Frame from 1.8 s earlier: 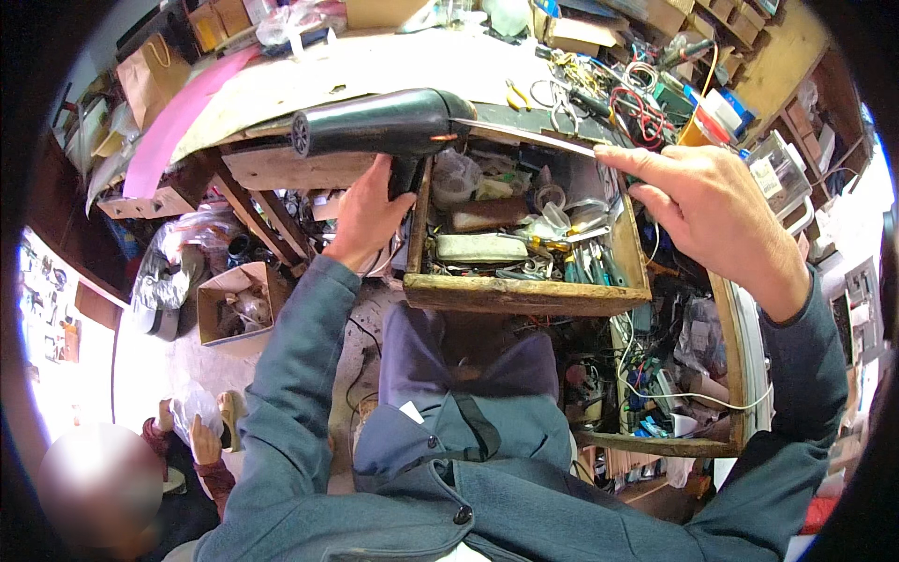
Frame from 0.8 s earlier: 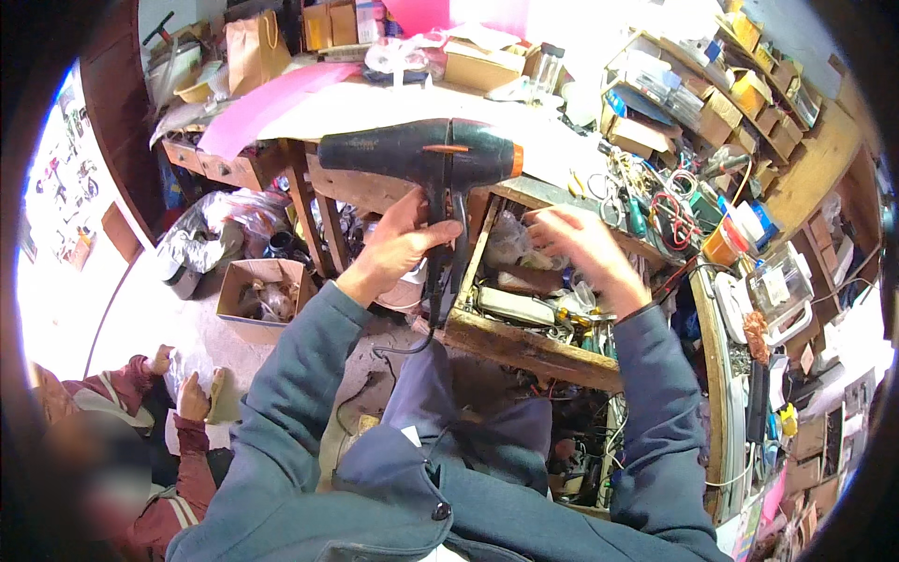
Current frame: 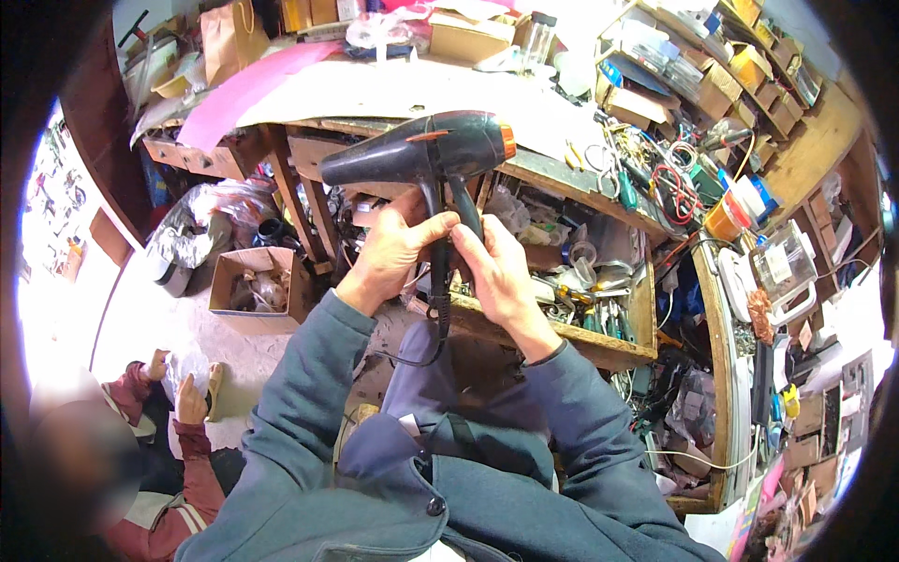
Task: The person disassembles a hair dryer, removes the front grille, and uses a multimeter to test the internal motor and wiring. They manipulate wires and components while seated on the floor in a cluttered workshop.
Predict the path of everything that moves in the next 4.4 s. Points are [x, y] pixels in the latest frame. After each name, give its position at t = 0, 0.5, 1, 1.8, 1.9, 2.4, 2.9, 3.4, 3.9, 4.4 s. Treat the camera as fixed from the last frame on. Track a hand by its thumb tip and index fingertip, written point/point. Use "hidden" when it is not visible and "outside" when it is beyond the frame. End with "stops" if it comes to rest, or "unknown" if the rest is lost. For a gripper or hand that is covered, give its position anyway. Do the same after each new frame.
black hair dryer body: [399, 155] [395, 160] [419, 184] [394, 213] [396, 215] [357, 214] [328, 225] [303, 231] [385, 151] [491, 92]
black and orange dryer rear cover: [480, 143] [481, 146] [508, 204] [479, 224] [484, 228] [515, 228] [563, 103] [552, 94] [549, 101] [549, 101]
black power cord with plug: [386, 357] [388, 350] [384, 352] hidden hidden hidden [352, 369] [347, 376] [369, 346] [417, 307]
left hand: [452, 219]/[450, 197] [448, 229]/[448, 200] [459, 266]/[457, 221] [364, 189]/[419, 188] [360, 191]/[416, 189] [298, 192]/[366, 180] [279, 218]/[331, 202] [252, 228]/[301, 208] [336, 141]/[388, 133] [458, 140]/[496, 172]
right hand: [454, 233]/[461, 235] [455, 243]/[463, 230] [506, 209]/[521, 161] [460, 255]/[487, 189] [461, 259]/[486, 192] [502, 248]/[532, 188] [591, 103]/[577, 96] [571, 108]/[593, 95] [424, 279]/[414, 260] [495, 207]/[487, 191]

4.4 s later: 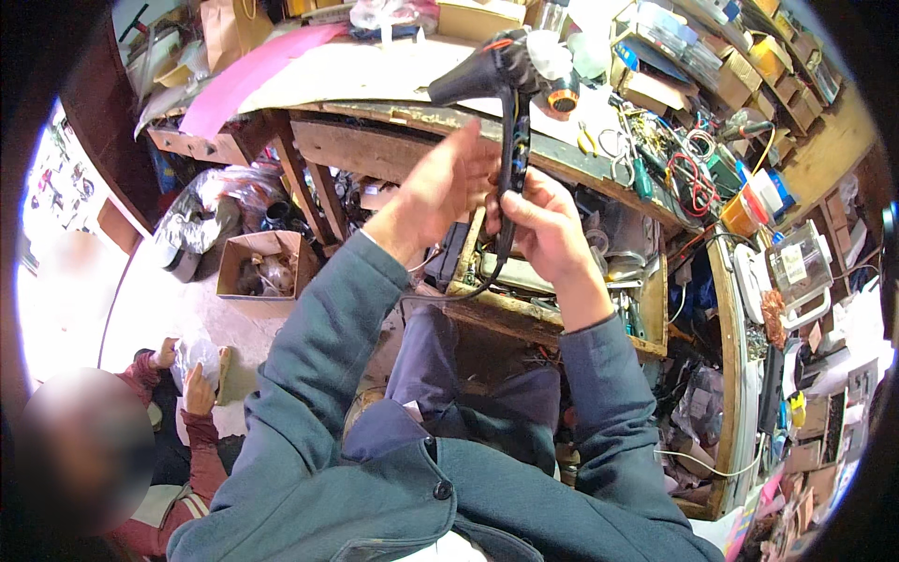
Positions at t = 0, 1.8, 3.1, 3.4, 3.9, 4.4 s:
black hair dryer body: [503, 73] [527, 92] stops
black power cord with plug: [421, 298] [308, 267] [308, 295] [340, 302] [405, 290] [401, 330]
left hand: [467, 123]/[509, 157] [291, 232]/[296, 229] [297, 231]/[301, 251] [306, 184]/[304, 206] [301, 182]/[324, 188] [368, 359]/[380, 316]
right hand: [506, 196]/[498, 178] [350, 327]/[352, 294] [361, 357]/[326, 328] [359, 386]/[333, 367] [401, 295]/[396, 291] [402, 266]/[396, 270]

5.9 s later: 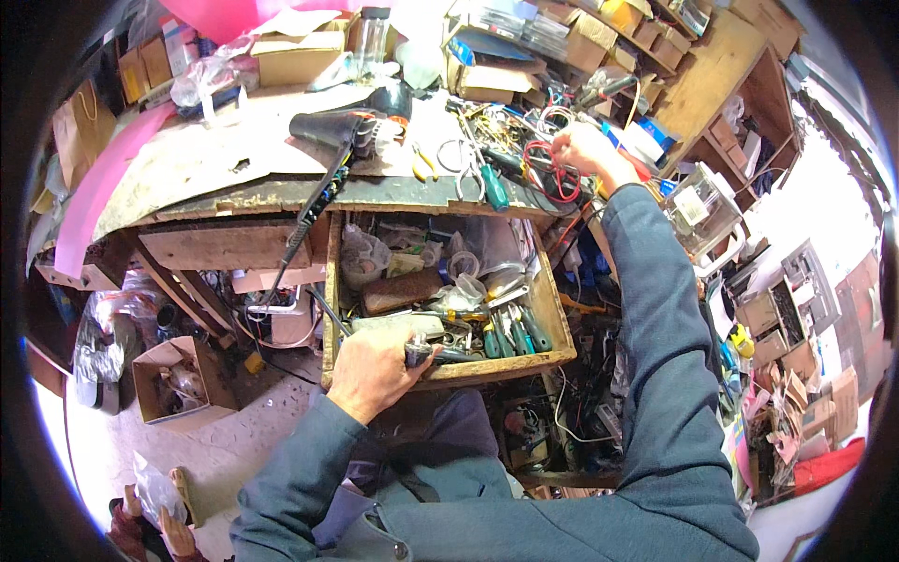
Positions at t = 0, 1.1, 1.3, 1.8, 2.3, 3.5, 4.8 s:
black power cord with plug: [407, 354] [411, 352] [408, 332] [400, 318] [405, 323] [389, 328] [377, 324]
red multimeter probe: [569, 152] [545, 116] [569, 77] [508, 297] [492, 317] [499, 363] [372, 201]
black multimeter probe: [569, 146] [544, 110] [567, 69] [502, 293] [451, 312] [437, 327] [413, 319]
left hand: [438, 351]/[418, 335] [449, 360]/[415, 330] [441, 344]/[415, 317] [414, 335]/[413, 300] [420, 345]/[422, 312] [410, 328]/[409, 320] [394, 328]/[388, 317]
right hand: [560, 154]/[556, 150] [537, 115]/[547, 114] [558, 65]/[567, 65] [518, 286]/[522, 280] [479, 306]/[465, 302] [517, 300]/[468, 353] [361, 195]/[355, 190]

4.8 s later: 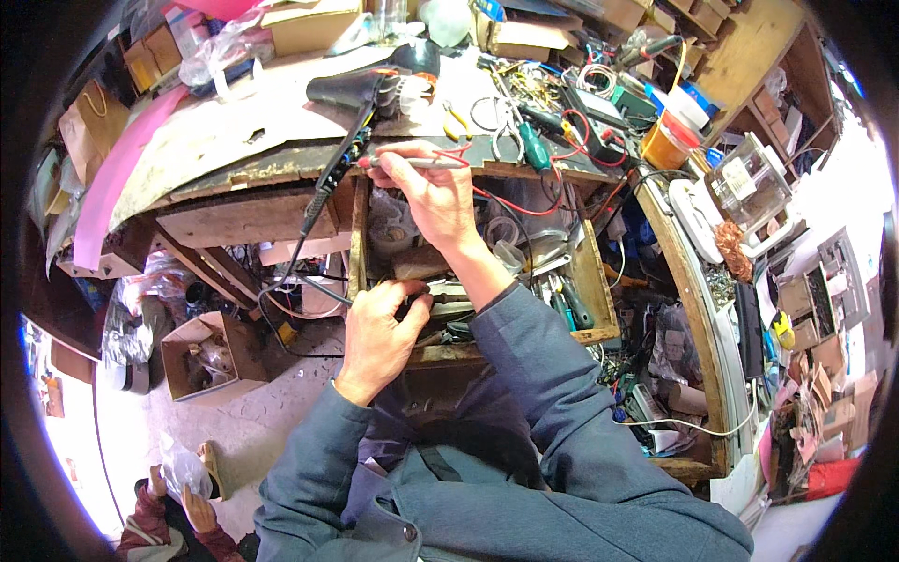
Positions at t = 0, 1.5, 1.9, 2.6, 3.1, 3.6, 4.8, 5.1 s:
black power cord with plug: [410, 296] [412, 300] [413, 299] [389, 276] [397, 270] [396, 277] [391, 282] [388, 279]
red multimeter probe: [405, 163] [418, 154] [417, 153] [421, 218] [447, 234] [441, 173] [409, 156] [433, 157]
black multimeter probe: [449, 292] [450, 297] [452, 296] [426, 264] [434, 259] [443, 261] [436, 274] [434, 275]
left hand: [428, 301]/[422, 289] [430, 303]/[423, 293] [428, 304]/[422, 293] [401, 277]/[400, 266] [410, 275]/[404, 255] [414, 278]/[407, 264] [403, 281]/[400, 270] [402, 277]/[399, 267]
right hand: [392, 156]/[385, 152] [400, 154]/[397, 140] [398, 155]/[396, 140] [402, 226]/[401, 211] [427, 245]/[431, 233] [419, 177]/[414, 167] [396, 156]/[390, 153] [416, 151]/[410, 151]

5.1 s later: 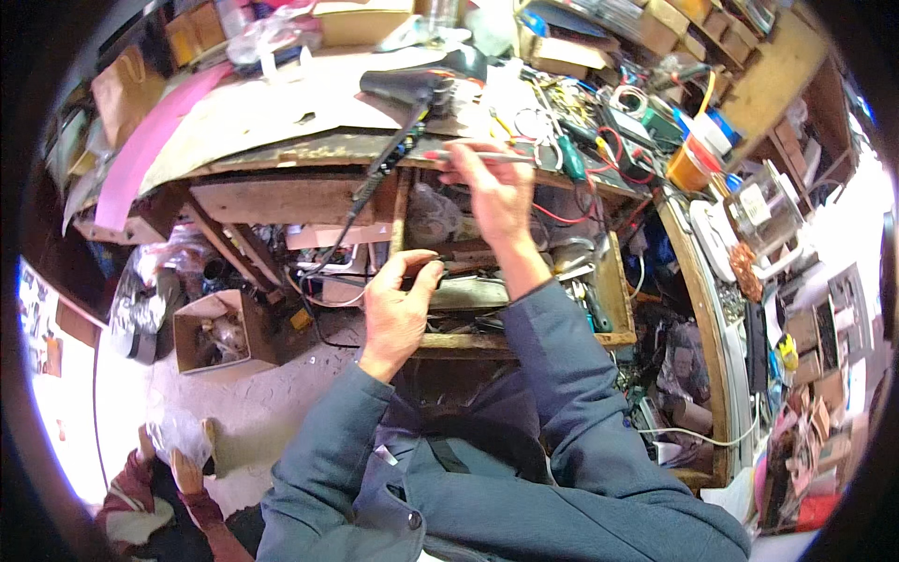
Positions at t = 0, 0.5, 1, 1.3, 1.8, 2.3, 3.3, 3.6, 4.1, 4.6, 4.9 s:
black hair dryer body: [413, 91] [413, 91] [413, 91] [413, 91] [413, 91] [413, 91] [406, 92] [358, 44] [266, 194] [280, 210] [281, 213]
black power cord with plug: [421, 268] [409, 264] [416, 257] [425, 261] [416, 265] [426, 274] [371, 266] [353, 264] [357, 356] [359, 361] hidden
red multimeter probe: [475, 156] [477, 283] [486, 238] [496, 245] [487, 247] [479, 152] [479, 167] [486, 161] [448, 197] [406, 234] [406, 238]
black multimeter probe: [466, 267] [452, 235] [489, 220] [494, 232] [480, 238] [473, 135] [480, 146] [488, 141] [441, 172] [397, 213] [396, 218]
left hand: [436, 267]/[433, 258] [417, 262]/[412, 253] [426, 262]/[415, 239] [442, 270]/[421, 239] [436, 269]/[425, 249] [450, 272]/[432, 249] [412, 132]/[393, 130] [360, 87]/[361, 93] [306, 242]/[308, 215] [326, 274]/[315, 231] [327, 276]/[323, 235]
right hand: [459, 149]/[453, 149] [464, 243]/[448, 245] [490, 208]/[484, 215] [500, 218]/[488, 223] [477, 224]/[468, 235] [475, 137]/[473, 128] [464, 135]/[461, 140] [478, 128]/[473, 133] [430, 166]/[417, 175] [377, 216]/[372, 220] [373, 223]/[370, 227]

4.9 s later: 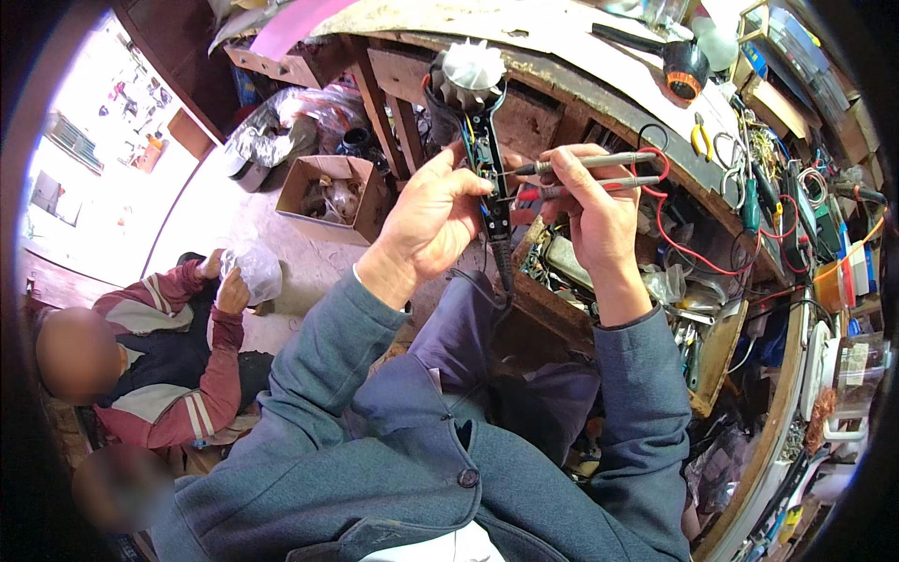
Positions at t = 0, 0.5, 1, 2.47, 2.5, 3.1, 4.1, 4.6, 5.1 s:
red multimeter probe: [583, 188] [579, 189] [578, 191] [548, 199] [551, 199] [556, 197] [562, 202] [551, 198] [566, 202]
black multimeter probe: [583, 163] [579, 164] [578, 166] [547, 173] [550, 172] [549, 171] [568, 176] [551, 174] [568, 177]
left hand: [485, 182]/[498, 142] [485, 186]/[498, 147] [493, 188]/[494, 140] [451, 194]/[455, 152] [451, 193]/[456, 151] [459, 196]/[465, 152] [484, 195]/[485, 151] [471, 194]/[477, 153] [486, 197]/[485, 153]
right hand: [558, 155]/[552, 158] [552, 157]/[546, 159] [549, 162]/[546, 164] [511, 174]/[520, 183] [511, 173]/[520, 182] [514, 172]/[526, 182] [527, 171]/[528, 173] [513, 174]/[523, 186] [523, 175]/[524, 173]

